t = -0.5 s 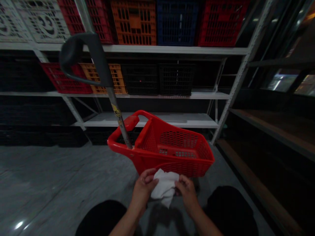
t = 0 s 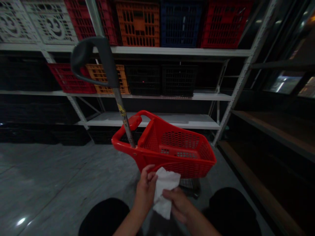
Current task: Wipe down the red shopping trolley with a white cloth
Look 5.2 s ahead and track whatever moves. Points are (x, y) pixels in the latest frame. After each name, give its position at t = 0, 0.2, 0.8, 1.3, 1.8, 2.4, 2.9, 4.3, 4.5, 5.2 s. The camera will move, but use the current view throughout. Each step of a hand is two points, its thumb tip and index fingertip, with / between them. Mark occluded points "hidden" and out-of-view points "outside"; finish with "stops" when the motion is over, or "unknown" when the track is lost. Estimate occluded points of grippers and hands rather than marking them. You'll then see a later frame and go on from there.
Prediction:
red shopping trolley: (167, 151) (167, 151) (167, 151) (167, 151) (162, 156) (163, 154) (164, 152) (168, 155) (167, 153) (158, 147)
white cloth: (165, 190) (162, 190) (164, 189) (169, 141) (160, 153) (152, 151) (161, 151) (203, 156) (185, 156) (207, 160)
left hand: (157, 174)/(153, 167) (153, 175)/(149, 167) (160, 189)/(159, 177) (131, 149)/(126, 141) (136, 142)/(133, 146) (135, 140)/(132, 144) (135, 138)/(132, 142) (133, 136)/(129, 135) (156, 151)/(155, 145) (169, 155)/(166, 157)
right hand: (167, 189)/(161, 179) (166, 188)/(162, 179) (168, 184)/(167, 186) (172, 151)/(169, 148) (166, 155)/(159, 154) (157, 154)/(151, 152) (166, 155)/(160, 152) (206, 160)/(202, 156) (189, 160)/(184, 156) (210, 168)/(205, 163)

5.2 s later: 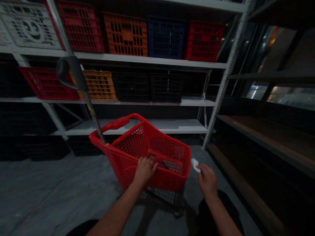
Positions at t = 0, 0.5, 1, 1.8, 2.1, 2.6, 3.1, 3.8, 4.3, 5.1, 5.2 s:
red shopping trolley: (145, 156) (145, 156) (144, 156) (143, 156) (142, 156) (140, 157) (138, 160) (138, 163) (143, 164) (148, 159) (147, 160)
white cloth: (195, 165) (176, 174) (184, 177) (189, 170) (179, 179) (177, 172) (174, 174) (173, 182) (181, 173) (185, 169) (178, 170)
left hand: (157, 163)/(154, 165) (153, 162)/(151, 165) (152, 163)/(150, 166) (150, 162)/(149, 166) (162, 165)/(162, 164) (168, 173)/(165, 178) (161, 183)/(158, 189) (159, 191)/(156, 197) (159, 194)/(156, 201) (165, 179)/(162, 183) (171, 179)/(164, 185)
right hand: (199, 173)/(194, 168) (176, 178)/(169, 173) (186, 182)/(181, 180) (189, 177)/(186, 175) (178, 181)/(178, 177) (179, 175)/(176, 175) (176, 176)/(173, 178) (176, 183)/(174, 184) (183, 176)/(181, 178) (184, 172)/(182, 173) (181, 171)/(179, 172)

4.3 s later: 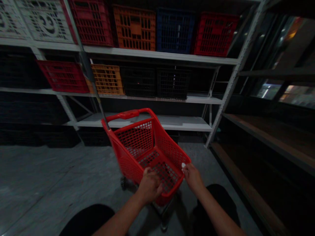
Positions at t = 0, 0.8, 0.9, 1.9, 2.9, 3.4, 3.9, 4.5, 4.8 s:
white cloth: (184, 167) (188, 163) (181, 164) (174, 166) (169, 151) (157, 165) (158, 165) (160, 160) (163, 152)
left hand: (161, 184)/(158, 189) (168, 171)/(165, 174) (173, 171)/(167, 177) (166, 176)/(158, 181) (154, 187)/(146, 191) (153, 174)/(148, 179) (157, 176)/(153, 180) (150, 183)/(146, 188) (146, 182)/(141, 187)
right hand: (185, 169)/(183, 171) (187, 166)/(185, 167) (183, 165)/(181, 166) (175, 166)/(174, 168) (169, 153)/(167, 154) (156, 167)/(155, 169) (157, 169)/(155, 170) (161, 162)/(158, 163) (164, 153)/(162, 154)

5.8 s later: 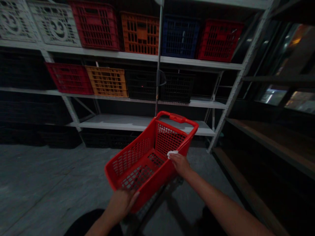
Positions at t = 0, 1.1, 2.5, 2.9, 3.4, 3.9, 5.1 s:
red shopping trolley: (149, 164) (150, 161) (145, 160) (144, 159) (145, 159) (147, 159) (148, 160)
white cloth: (172, 154) (163, 154) (185, 156) (171, 158) (177, 159) (197, 147) (191, 145)
left hand: (138, 193)/(133, 200) (157, 160)/(152, 164) (166, 150)/(161, 157) (165, 151)/(160, 157) (163, 152)/(159, 158) (157, 153)/(154, 160) (156, 154)/(153, 160)
right hand: (174, 158)/(168, 155) (164, 158)/(159, 158) (185, 157)/(183, 156) (174, 159)/(172, 160) (180, 161)/(177, 162) (201, 156)/(197, 151) (192, 149)/(188, 149)

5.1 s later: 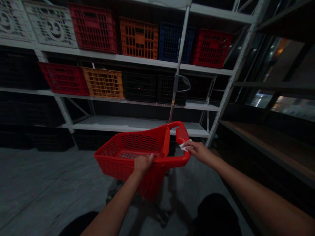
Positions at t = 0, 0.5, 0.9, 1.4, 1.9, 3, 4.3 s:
red shopping trolley: (144, 161) (144, 160) (143, 161) (143, 161) (144, 160) (144, 155) (147, 153)
white cloth: (185, 146) (179, 163) (187, 158) (185, 145) (181, 145) (162, 147) (165, 150)
left hand: (152, 155)/(148, 161) (150, 155)/(147, 163) (149, 156)/(147, 165) (147, 158)/(145, 166) (141, 156)/(140, 164) (170, 165)/(162, 163) (161, 166)/(154, 162)
right hand: (187, 149)/(182, 149) (175, 177)/(174, 167) (187, 170)/(183, 164) (186, 147)/(184, 147) (182, 148)/(179, 148) (164, 145)/(162, 147) (171, 155)/(163, 150)

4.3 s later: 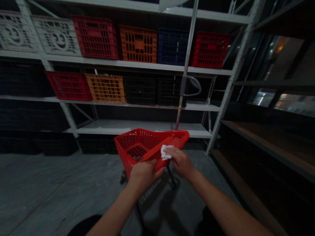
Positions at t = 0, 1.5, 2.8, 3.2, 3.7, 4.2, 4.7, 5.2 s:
red shopping trolley: (149, 155) (151, 154) (142, 159) (143, 161) (142, 160) (143, 159) (144, 160) (145, 157)
white cloth: (166, 152) (181, 151) (161, 146) (136, 154) (165, 148) (185, 152) (165, 158) (178, 156)
left hand: (163, 168)/(156, 164) (159, 170)/(153, 163) (148, 163)/(136, 165) (148, 162)/(136, 164) (144, 163)/(132, 166) (142, 163)/(130, 165) stops
right hand: (172, 157)/(164, 152) (181, 151)/(181, 147) (162, 147)/(160, 149) (140, 152)/(135, 155) (168, 147)/(164, 149) (188, 149)/(183, 149) (168, 163)/(163, 160) (180, 161)/(176, 158)

